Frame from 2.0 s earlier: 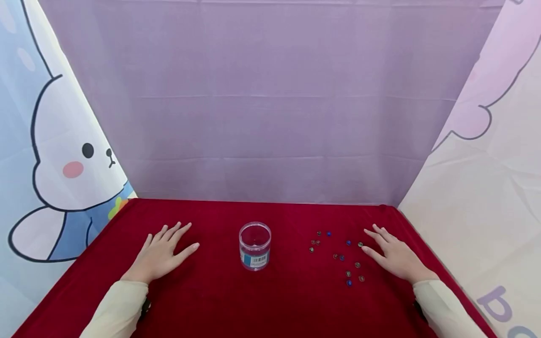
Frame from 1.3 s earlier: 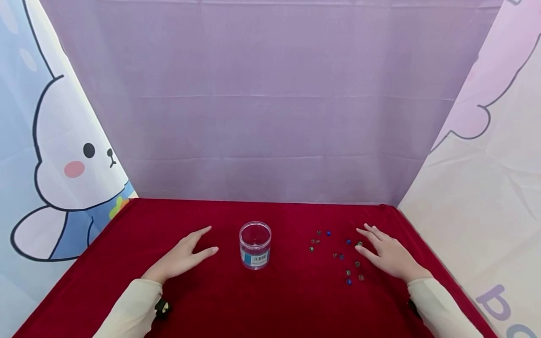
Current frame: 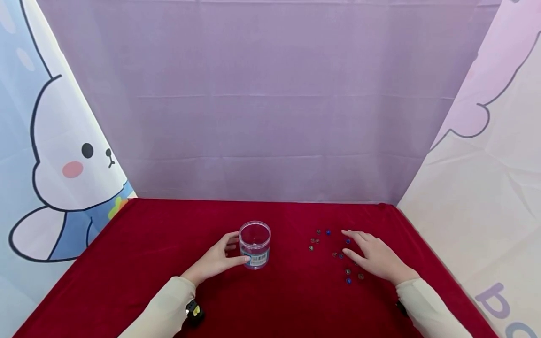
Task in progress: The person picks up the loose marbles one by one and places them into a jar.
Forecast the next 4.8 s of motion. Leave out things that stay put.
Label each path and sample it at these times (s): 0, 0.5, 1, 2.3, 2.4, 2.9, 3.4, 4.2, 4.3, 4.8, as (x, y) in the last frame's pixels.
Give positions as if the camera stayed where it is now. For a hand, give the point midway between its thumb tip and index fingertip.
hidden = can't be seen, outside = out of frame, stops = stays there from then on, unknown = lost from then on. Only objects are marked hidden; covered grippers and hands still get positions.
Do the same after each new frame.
blue glass marble: (341, 256) (341, 256) (341, 256) (341, 256) (341, 256) (341, 256) (342, 256) (337, 251) (336, 249) (327, 245)
left hand: (242, 244) (247, 243) (252, 242) stops
right hand: (343, 243) (339, 245) (340, 251) (341, 258) (341, 258) (340, 259) (343, 260) (337, 254) (334, 253) (325, 248)

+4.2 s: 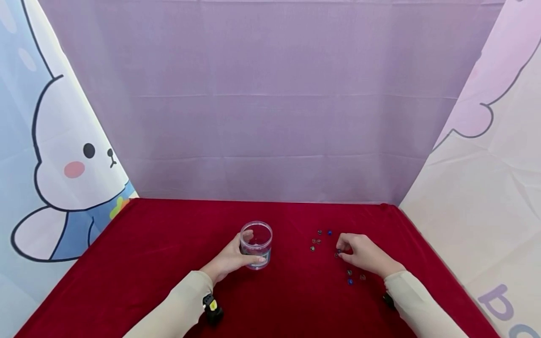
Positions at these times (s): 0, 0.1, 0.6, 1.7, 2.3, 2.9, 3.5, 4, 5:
blue glass marble: (338, 252) (337, 250) (328, 245) (304, 236) (288, 231) (274, 229) (266, 229) hidden hidden
right hand: (338, 255) (336, 254) (326, 248) (302, 239) (285, 235) (271, 233) (263, 233) (261, 234) (279, 235)

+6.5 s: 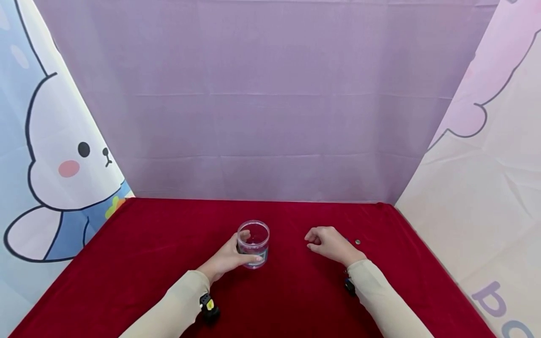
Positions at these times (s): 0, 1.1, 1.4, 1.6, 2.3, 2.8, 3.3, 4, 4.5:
green glass marble: hidden (309, 248) (309, 247) (309, 247) (306, 242) (298, 236) (290, 232) (278, 228) (270, 227)
right hand: (305, 245) (306, 250) (306, 250) (305, 249) (303, 244) (295, 239) (287, 235) (274, 230) (265, 230)

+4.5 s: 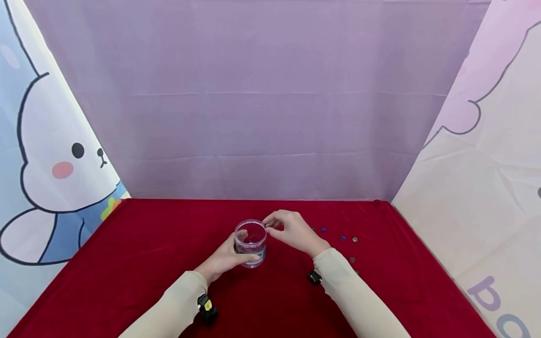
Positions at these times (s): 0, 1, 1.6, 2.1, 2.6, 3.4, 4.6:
right hand: (263, 229) (256, 230) (261, 230) (271, 231) (287, 233) (310, 237) (328, 250)

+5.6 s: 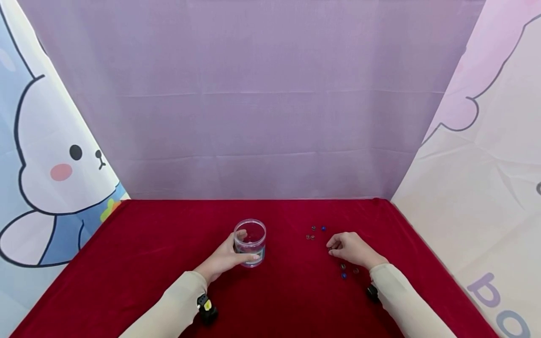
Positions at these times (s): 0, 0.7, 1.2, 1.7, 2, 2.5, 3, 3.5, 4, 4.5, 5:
amber glass marble: (330, 250) (328, 243) (321, 238) (310, 234) (301, 231) (288, 227) (276, 225) (266, 225) (260, 227) hidden hidden
right hand: (328, 252) (326, 247) (320, 241) (309, 237) (298, 234) (285, 230) (272, 228) (263, 228) (257, 230) stops

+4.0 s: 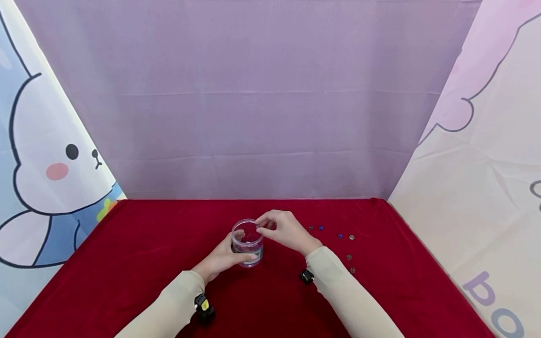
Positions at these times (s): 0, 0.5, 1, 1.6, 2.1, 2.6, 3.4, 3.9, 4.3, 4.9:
right hand: (255, 230) (253, 232) (256, 231) (265, 231) (279, 233) (298, 233) (308, 235) stops

